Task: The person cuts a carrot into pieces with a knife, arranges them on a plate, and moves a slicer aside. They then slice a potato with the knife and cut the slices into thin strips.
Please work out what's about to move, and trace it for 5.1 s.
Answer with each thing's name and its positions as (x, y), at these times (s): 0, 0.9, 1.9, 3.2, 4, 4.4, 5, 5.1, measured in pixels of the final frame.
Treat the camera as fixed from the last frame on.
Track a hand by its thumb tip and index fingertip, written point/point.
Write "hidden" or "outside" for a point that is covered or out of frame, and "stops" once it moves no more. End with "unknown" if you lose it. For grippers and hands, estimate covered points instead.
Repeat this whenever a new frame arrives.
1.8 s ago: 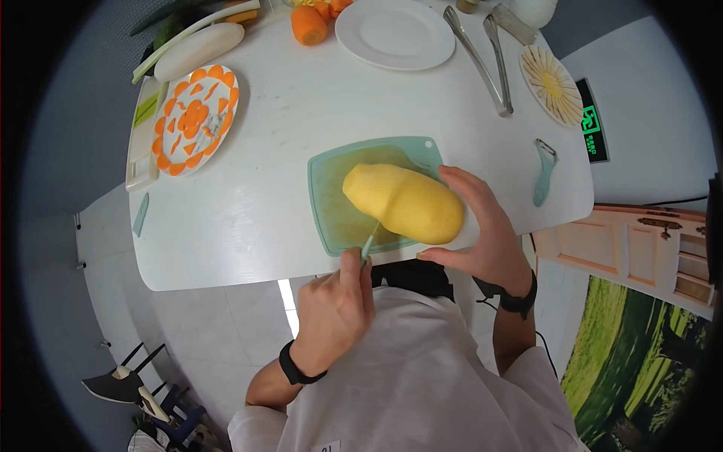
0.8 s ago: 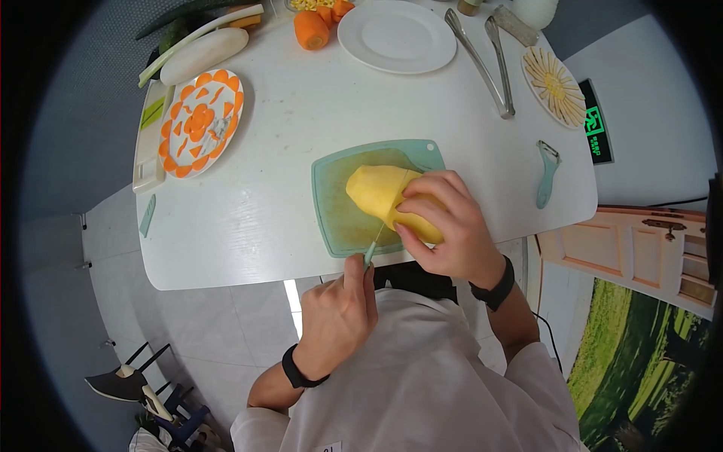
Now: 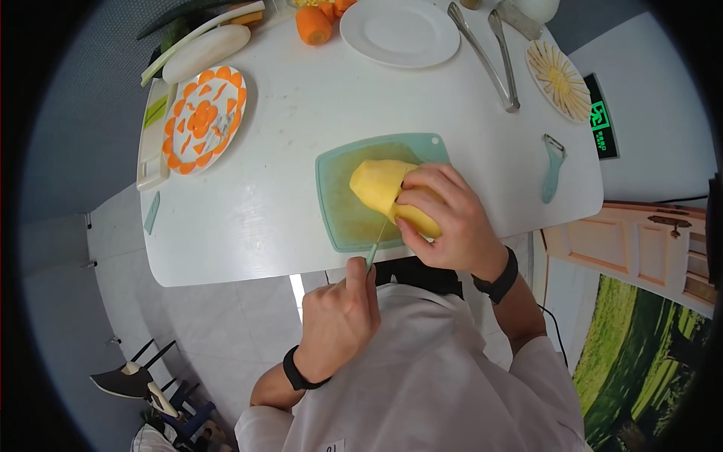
knife with mint green handle: (375, 245) (376, 242) (381, 227) (381, 223) (385, 215) (388, 210) (393, 185) (394, 184)
large peeled potato: (401, 195) (400, 195) (400, 198) (397, 198) (399, 198) (399, 193) (429, 173) (431, 178)
left hand: (366, 276)/(360, 273) (372, 272)/(359, 280) (374, 261)/(357, 266) (381, 240)/(369, 251) (384, 234)/(372, 241) (385, 227)/(372, 240) (395, 208)/(382, 220) (394, 208)/(381, 220)
right hand: (408, 218)/(403, 199) (408, 215)/(402, 198) (410, 212)/(402, 185) (405, 213)/(399, 172) (400, 216)/(414, 166) (402, 206)/(416, 155) (416, 162)/(426, 144) (419, 173)/(430, 146)

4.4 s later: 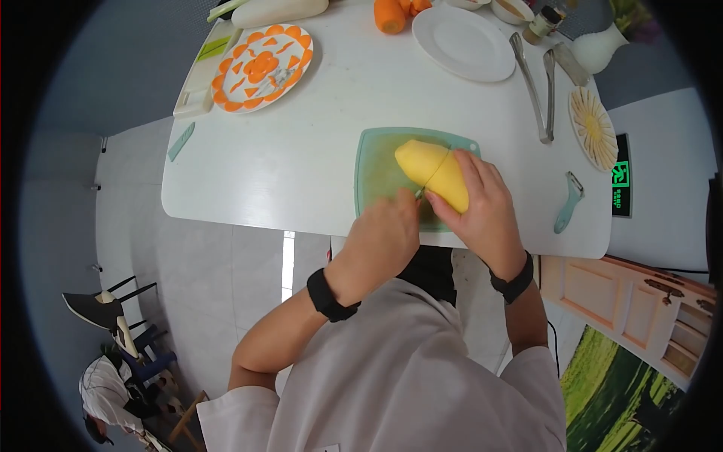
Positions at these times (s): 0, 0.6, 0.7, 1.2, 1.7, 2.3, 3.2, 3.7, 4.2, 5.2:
knife with mint green handle: (420, 193) (429, 173) (430, 173) (408, 160) (412, 164) (401, 159) (351, 159) (351, 161) (336, 143) (392, 174)
large peeled potato: (441, 175) (467, 167) (468, 171) (465, 196) (520, 197) (514, 15) outside outside outside outside
smaller peeled potato end chunk: hidden (428, 113) (428, 113) (428, 113) (428, 113) (428, 113) (428, 113) (428, 113) (428, 113) (443, 179)
left hand: (414, 208)/(398, 217) (426, 194)/(410, 203) (425, 194)/(410, 203) (400, 187)/(387, 196) (401, 190)/(395, 195) (387, 191)/(383, 195) (344, 186)/(361, 199) (346, 189)/(360, 202) (338, 175)/(357, 191) (378, 202)/(372, 197)
right hand: (435, 193)/(460, 150) (458, 156)/(469, 146) (458, 166)/(471, 148) (458, 226)/(475, 159) (518, 224)/(534, 162) (505, 4)/outside outside outside (419, 124)/(454, 101) (455, 209)/(455, 151)

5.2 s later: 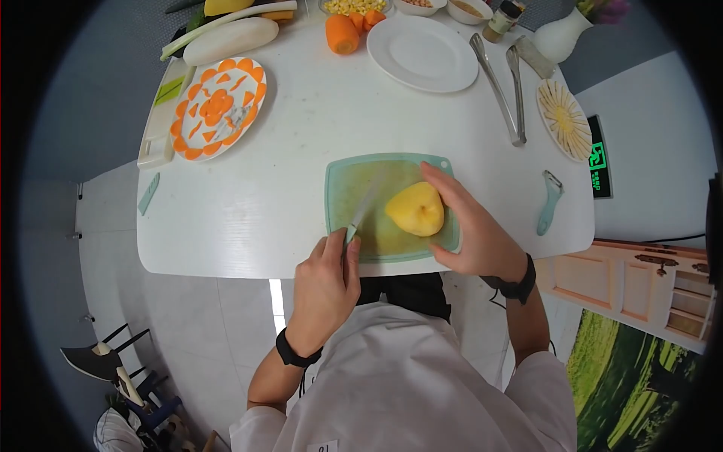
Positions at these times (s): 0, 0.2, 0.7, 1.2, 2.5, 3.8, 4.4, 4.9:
knife with mint green handle: (361, 210) (366, 194) (362, 190) (365, 189) (364, 186) (362, 187) (360, 192) (362, 196)
smaller peeled potato end chunk: (416, 209) (423, 204) (418, 212) (420, 212) (420, 214) (421, 208) (426, 219) (430, 221)
left hand: (352, 242)/(344, 236) (350, 233)/(343, 221) (351, 225)/(342, 216) (352, 228)/(343, 215) (351, 227)/(342, 216) (350, 225)/(342, 215) (350, 225)/(344, 215) (351, 225)/(347, 219)
right hand: (432, 237)/(425, 178) (413, 235)/(447, 175) (413, 237)/(432, 188) (416, 239)/(434, 192) (405, 239)/(429, 188) (407, 237)/(437, 182) (427, 242)/(456, 193) (427, 237)/(464, 202)

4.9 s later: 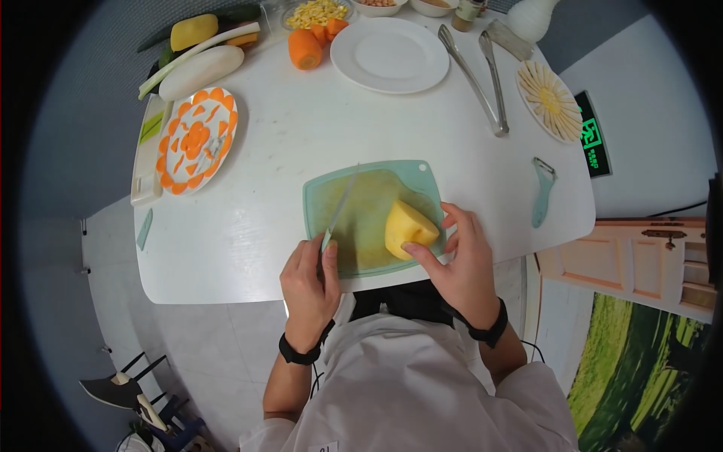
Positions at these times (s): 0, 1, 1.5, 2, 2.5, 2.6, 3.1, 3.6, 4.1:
knife with mint green handle: (338, 212) (337, 211) (337, 211) (335, 212) (338, 218) (348, 231) (386, 248) (373, 258) (392, 251)
smaller peeled potato end chunk: (410, 229) (403, 217) (396, 234) (391, 235) (406, 231) stops
left hand: (330, 244)/(326, 237) (331, 245)/(325, 236) (326, 246)/(324, 238) (328, 247)/(324, 238) (331, 250)/(328, 240) (337, 256)/(331, 249) (364, 289)/(355, 282) (367, 287)/(357, 289) (383, 289)/(372, 293)
right hand: (408, 247)/(444, 205) (400, 242)/(414, 204) (386, 261)/(403, 209) (375, 260)/(391, 194) (377, 258)/(415, 200) (376, 261)/(419, 201) (380, 262)/(417, 202) (396, 235)/(427, 212) (410, 227)/(416, 221)

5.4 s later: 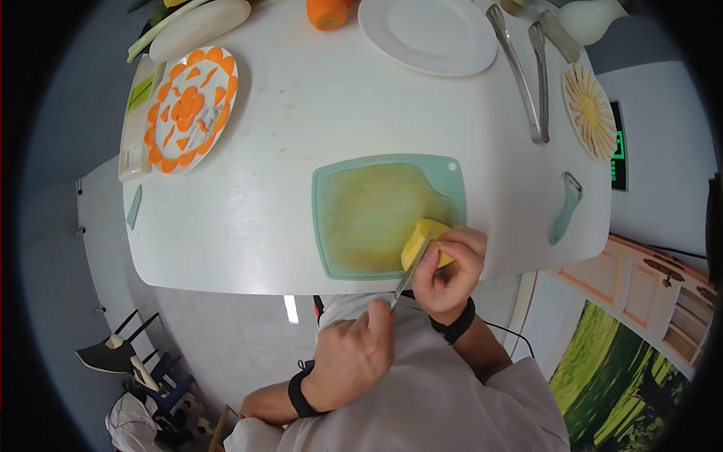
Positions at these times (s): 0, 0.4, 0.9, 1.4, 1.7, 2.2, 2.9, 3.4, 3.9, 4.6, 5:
knife with mint green handle: (411, 271) (411, 265) (405, 275) (406, 264) (406, 270) (403, 271) (394, 252) (368, 269) (371, 272) (419, 268) (423, 262)
left hand: (388, 316)/(378, 321) (392, 313)/(379, 320) (389, 318)/(376, 327) (394, 302)/(381, 308) (391, 310)/(379, 315) (387, 310)/(377, 312) (384, 296)/(373, 296) (363, 297)/(353, 305) (363, 302)/(352, 310) (380, 309)/(371, 306) (382, 308)/(374, 310)
right hand: (423, 247)/(440, 241) (424, 245)/(441, 243) (425, 241)/(442, 237) (422, 244)/(438, 240) (423, 242)/(439, 239) (424, 240)/(437, 237) (446, 241)/(465, 232) (416, 258)/(451, 224) (420, 273)/(449, 243) (429, 275)/(438, 270) (423, 267)/(427, 259)

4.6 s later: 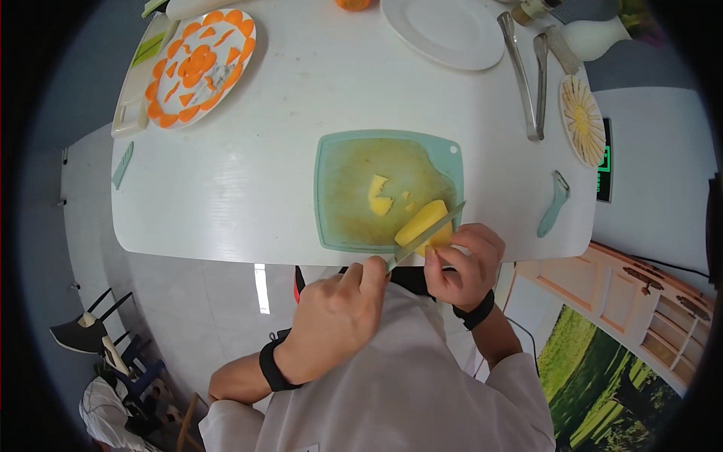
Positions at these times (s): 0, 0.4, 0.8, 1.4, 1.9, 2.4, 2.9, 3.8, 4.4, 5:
knife with mint green handle: (421, 238) (425, 233) (424, 231) (421, 232) (330, 181) (297, 182) (306, 181) (347, 161) (304, 175) (366, 223)
thin potato trimming: (378, 195) (378, 195) (378, 195) (378, 195) (378, 195) (388, 199) (394, 199) (511, 290) hidden hidden
left hand: (378, 279)/(370, 275) (381, 278)/(373, 279) (377, 283)/(365, 285) (373, 282)/(361, 284) (313, 233)/(303, 242) (287, 234)/(278, 247) (291, 229)/(285, 242) (332, 206)/(325, 218) (296, 221)/(297, 234) (342, 259)/(337, 259)
right hand: (427, 250)/(440, 242) (422, 241)/(429, 231) (422, 242)/(429, 231) (423, 239)/(427, 228) (399, 212)/(363, 203) (418, 198)/(396, 188) (411, 188)/(406, 184) (509, 294)/(505, 291) (519, 267)/(518, 268) (412, 256)/(456, 206)

